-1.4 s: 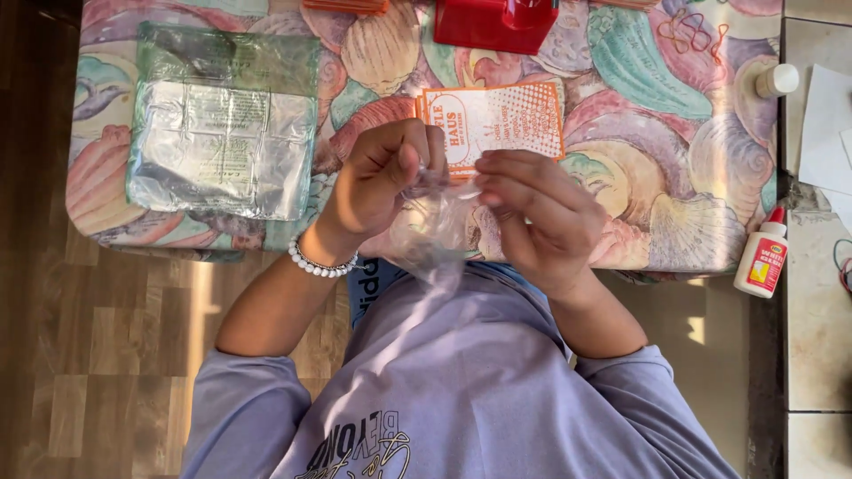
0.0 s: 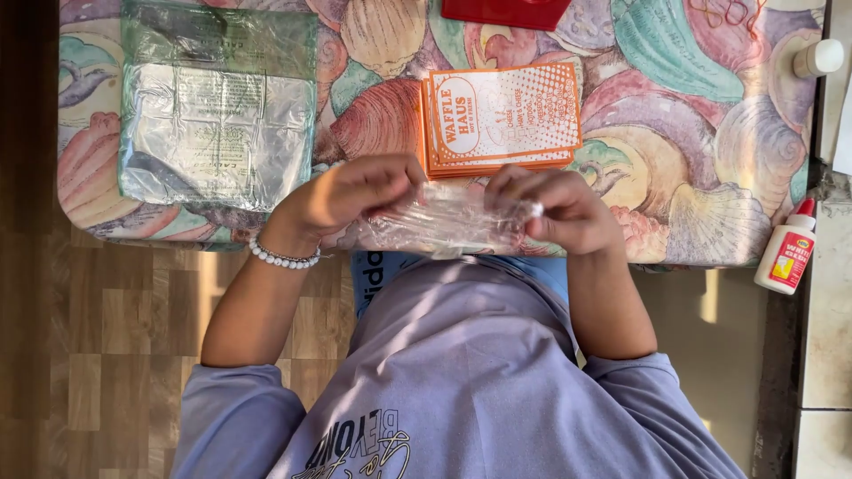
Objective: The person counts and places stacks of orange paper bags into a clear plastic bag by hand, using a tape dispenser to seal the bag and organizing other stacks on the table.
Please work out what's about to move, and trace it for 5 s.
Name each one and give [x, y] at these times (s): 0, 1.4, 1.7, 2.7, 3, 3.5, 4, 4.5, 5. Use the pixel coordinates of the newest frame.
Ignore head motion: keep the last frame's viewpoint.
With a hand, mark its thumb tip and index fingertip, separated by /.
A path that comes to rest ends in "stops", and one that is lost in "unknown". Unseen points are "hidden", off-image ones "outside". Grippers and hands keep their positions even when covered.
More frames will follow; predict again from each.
stack of orange Waffle Haus paper bags: [501, 120] [537, 63] [580, 70] [522, 44] [454, 37] [473, 45] [517, 36] [519, 65] [532, 61]
clear plastic bag: [446, 220] [518, 212] [528, 212] [471, 151] [454, 139] [464, 138] [512, 67] [510, 60] [527, 56]
left hand: [407, 180]/[421, 200] [506, 215]/[503, 209] [499, 216]/[492, 205] [477, 116]/[477, 48] [433, 78]/[439, 40] [448, 94]/[441, 45] [481, 41]/outside [495, 57]/outside [481, 11]/[468, 6]
right hand: [519, 234]/[516, 242] [569, 58]/[553, 25] [592, 71]/[569, 51] [523, 50]/outside [513, 215]/[537, 63] [557, 174]/[564, 174] outside [575, 108]/outside [593, 42]/[616, 29]

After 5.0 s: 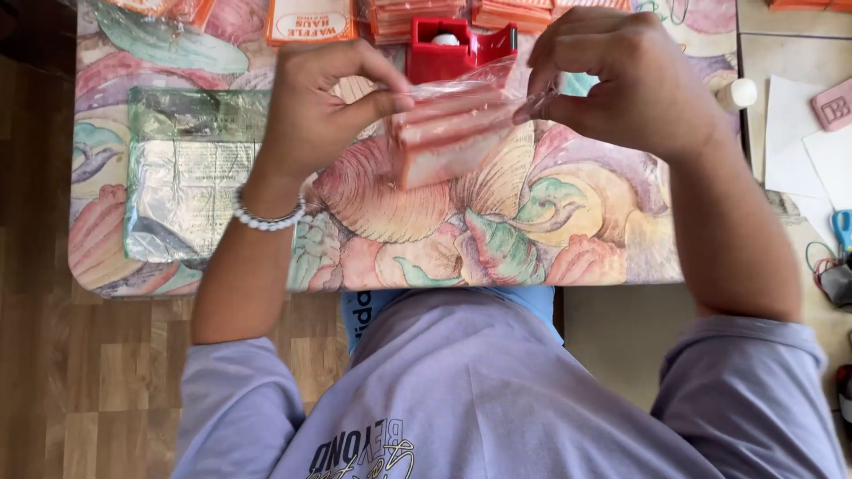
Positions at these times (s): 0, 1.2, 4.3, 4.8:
stack of orange Waffle Haus paper bags: [453, 133] [453, 175] [287, 8] outside
clear plastic bag: [459, 122] [430, 179] [285, 15] outside
orange paper bag bundle with green rubber band: [311, 19] [311, 19] [622, 97] [534, 129]
left hand: [417, 91]/[405, 89] [390, 189]/[354, 41] outside [427, 89]/outside
right hand: [512, 108]/[528, 98] [475, 190]/[486, 144] [734, 68]/[761, 20] [605, 105]/[641, 57]

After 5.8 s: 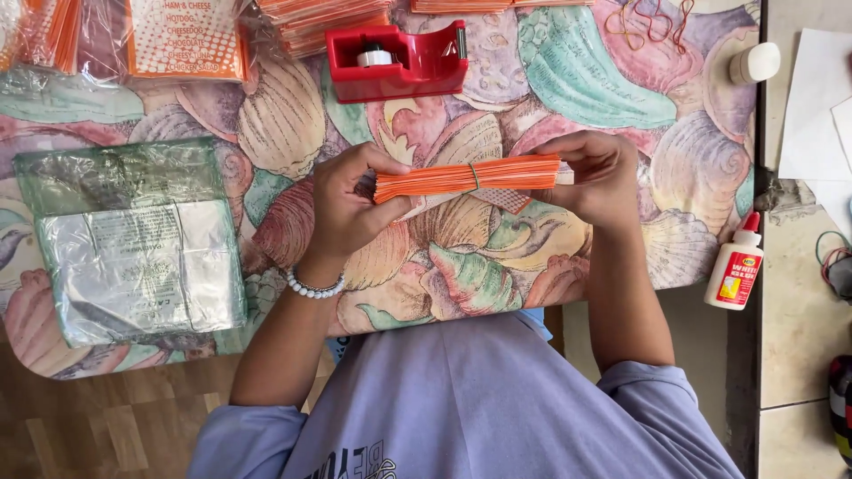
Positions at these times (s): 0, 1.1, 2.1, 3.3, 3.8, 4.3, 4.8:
orange paper bag bundle with green rubber band: [471, 181] [474, 188] [474, 181] outside stops
stack of orange Waffle Haus paper bags: hidden hidden hidden hidden hidden [413, 186] [397, 250]
small rubber band: hidden hidden hidden hidden hidden [414, 182] [397, 236]
left hand: [414, 196]/[408, 171] [416, 183]/[415, 165] [441, 234]/[461, 145] [339, 277]/[287, 226] [332, 266]/[301, 230] [399, 204]/[414, 183] [386, 291]/[369, 225]
right hand: [523, 195]/[542, 151] [514, 180]/[523, 145] [496, 234]/[458, 114] unknown

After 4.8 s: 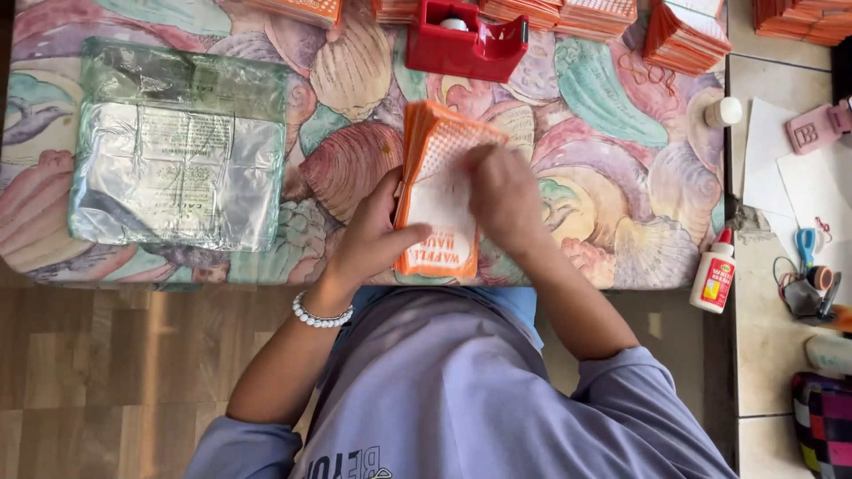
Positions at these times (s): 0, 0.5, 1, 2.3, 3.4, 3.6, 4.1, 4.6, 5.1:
stack of orange Waffle Haus paper bags: [443, 193] [449, 218] [458, 171] [461, 164] [454, 169] [455, 170] [453, 167] [443, 168] [443, 168]
small rubber band: [446, 180] [530, 135] [608, 93] stops
left hand: [428, 229]/[423, 165] [409, 242]/[437, 208] [391, 182]/[413, 170] [430, 146]/[422, 140] [440, 236]/[472, 111] [438, 225]/[453, 120] [440, 227]/[453, 109] [200, 239]/[181, 211] [210, 201]/[209, 197]
right hand: [479, 161]/[476, 159] [629, 71]/[650, 57] [504, 217]/[524, 113] [509, 186]/[526, 140] [483, 236]/[500, 86] [471, 226]/[452, 98] [481, 218]/[454, 97] [333, 193]/[324, 131] [245, 241]/[222, 226]

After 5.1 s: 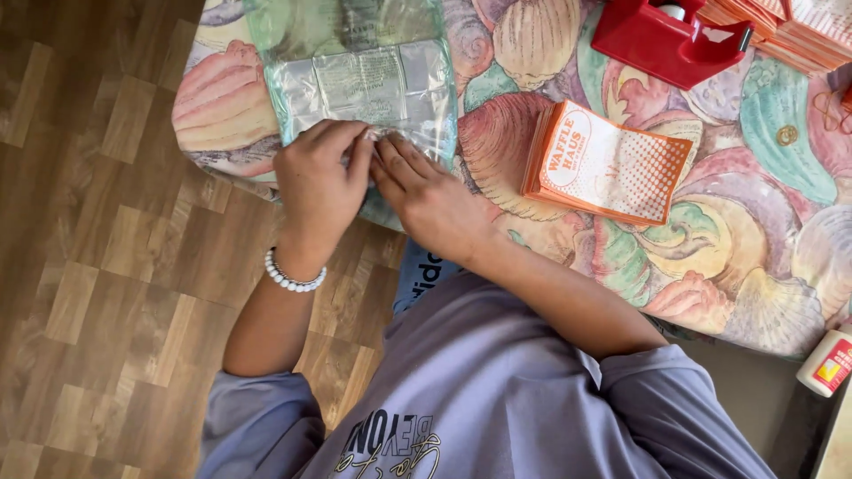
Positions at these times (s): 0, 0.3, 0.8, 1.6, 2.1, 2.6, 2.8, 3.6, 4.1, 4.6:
clear plastic bag: hidden hidden [373, 162] [386, 158] [429, 132] [601, 38] [647, 137] [627, 253] [551, 236] [501, 278]
green-tinted pack of plastic bags: [359, 73] [359, 73] [358, 89] [369, 93] [376, 77] [367, 57] [343, 54] [351, 66] stops
left hand: [369, 137]/[369, 132] [382, 160]/[369, 137] [390, 181]/[349, 137] [378, 166]/[340, 119] [388, 125]/[336, 83] [298, 63]/[301, 48] [299, 81]/[291, 67] [565, 290]/[548, 278] [471, 270]/[462, 267] [392, 292]/[404, 228]
right hand: [388, 185]/[371, 164] [401, 182]/[395, 183] [393, 168]/[398, 167] [398, 186]/[380, 159] [514, 72]/[502, 86] outside [814, 154]/outside [741, 239]/[752, 224] [668, 280]/[754, 180] [628, 250]/[653, 196]

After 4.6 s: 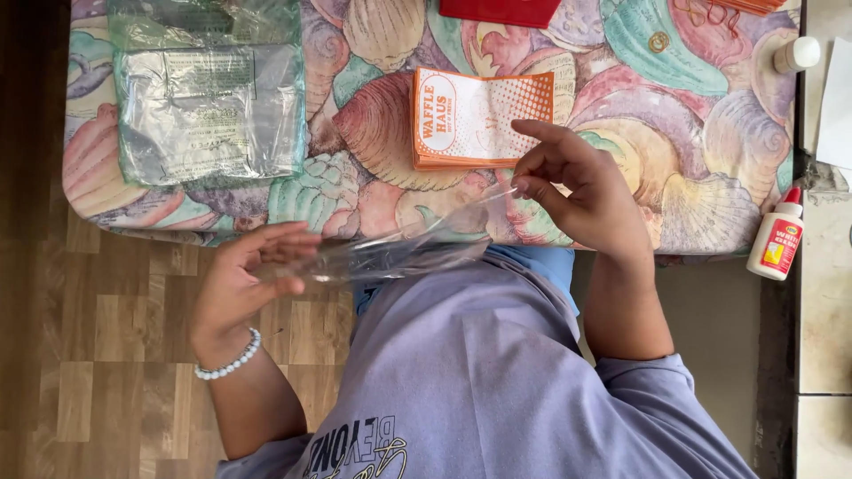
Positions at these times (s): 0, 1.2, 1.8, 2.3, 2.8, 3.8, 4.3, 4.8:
stack of orange Waffle Haus paper bags: [483, 120] [483, 120] [483, 120] [483, 120] [483, 120] [496, 121] [573, 66] [510, 27]
clear plastic bag: [406, 246] [498, 197] [458, 218] [450, 228] [427, 224] [499, 236] [462, 215] [450, 183]
left hand: [310, 289]/[306, 225] [435, 170]/[439, 170] [450, 183]/[421, 192] [417, 188]/[418, 200] [339, 175]/[354, 193] [495, 175]/[500, 184] [463, 164]/[458, 182] [455, 94]/[452, 113]
right hand: [518, 184]/[515, 125] [592, 161]/[583, 131] [464, 256]/[471, 210] [531, 207]/[531, 214] [473, 264]/[495, 247] [484, 120]/[480, 91] [587, 54]/[563, 7] [514, 36]/outside

